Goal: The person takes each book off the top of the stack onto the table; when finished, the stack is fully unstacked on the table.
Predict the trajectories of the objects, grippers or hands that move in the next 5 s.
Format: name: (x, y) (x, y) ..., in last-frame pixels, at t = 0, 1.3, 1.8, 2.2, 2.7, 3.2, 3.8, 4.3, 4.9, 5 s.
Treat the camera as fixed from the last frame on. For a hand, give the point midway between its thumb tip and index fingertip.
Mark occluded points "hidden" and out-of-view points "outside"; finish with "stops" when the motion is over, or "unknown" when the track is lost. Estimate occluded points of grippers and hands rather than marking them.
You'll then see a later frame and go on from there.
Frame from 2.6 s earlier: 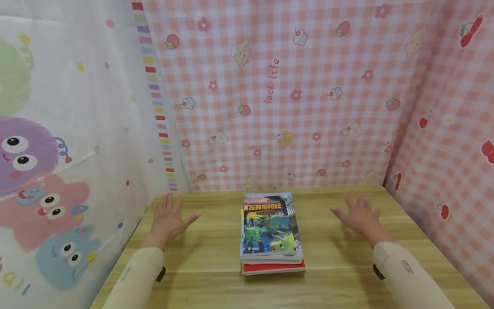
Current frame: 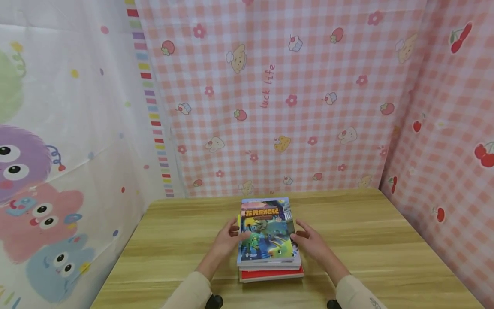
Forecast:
green cartoon adventure book: (266, 232) (260, 231) (259, 230) (252, 231) (238, 223) (215, 207) (217, 213) stops
left hand: (242, 221) (242, 227) (240, 233) (233, 230) (219, 222) (198, 210) (202, 215) (204, 217) (204, 211) (204, 209)

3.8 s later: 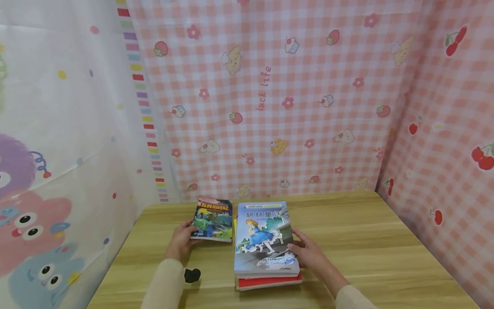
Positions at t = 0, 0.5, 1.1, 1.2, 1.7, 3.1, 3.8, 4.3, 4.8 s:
light blue fairy tale book: (265, 236) (265, 236) (265, 236) (265, 236) (265, 236) (260, 236) (252, 235) (250, 234) (243, 227)
left hand: (197, 220) (200, 222) (199, 217) (199, 214) (207, 212) (236, 242) (227, 240) (224, 237) (216, 231)

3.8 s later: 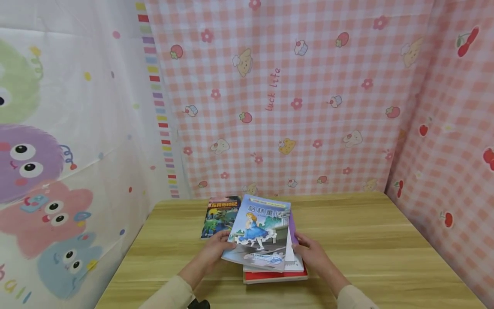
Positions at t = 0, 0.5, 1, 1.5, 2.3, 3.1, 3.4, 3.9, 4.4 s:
light blue fairy tale book: (259, 231) (258, 230) (251, 223) (228, 213) (193, 206) (177, 219) stops
left hand: (235, 235) (232, 232) (225, 226) (205, 218) (173, 212) (159, 221) (159, 220) (155, 216) (171, 208)

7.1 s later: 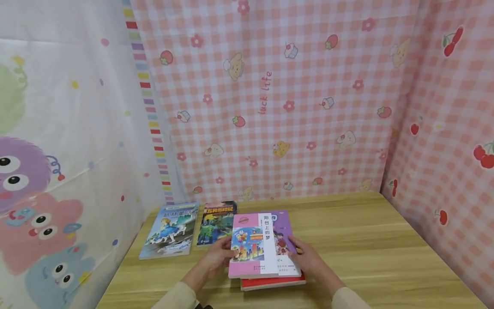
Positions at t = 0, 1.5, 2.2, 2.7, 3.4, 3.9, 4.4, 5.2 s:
pink and white book: (253, 244) (211, 247) (215, 276) (215, 281) stops
purple book with white band: (284, 242) (284, 242) (284, 242) (284, 242) (284, 242) (265, 244) (259, 243) (254, 242)
left hand: (236, 240) (194, 240) (198, 271) (200, 256) (232, 230) (240, 231) (243, 234) (234, 235)

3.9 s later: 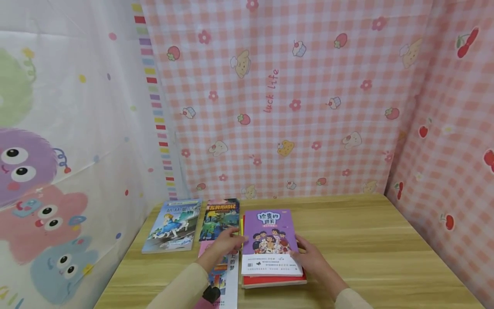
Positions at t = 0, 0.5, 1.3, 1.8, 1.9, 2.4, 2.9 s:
purple book with white band: (271, 242) (262, 243) (257, 242) (255, 245) (255, 244) (253, 243) (247, 240)
left hand: (242, 229) (244, 232) (236, 232) (233, 232) (233, 231) (231, 230) (225, 227)

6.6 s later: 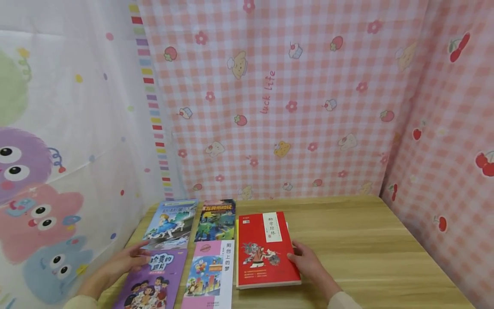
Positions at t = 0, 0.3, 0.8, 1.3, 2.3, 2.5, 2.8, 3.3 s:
red book with white title strip: (266, 247) (266, 247) (266, 247) (262, 249) (270, 245) (274, 246) (279, 246) (288, 237)
left hand: (155, 245) (181, 235) (225, 233) (237, 241) (245, 241) (246, 243) stops
right hand: (287, 243) (286, 243) (286, 244) (288, 244) (294, 244) (297, 244) (300, 242) (310, 233)

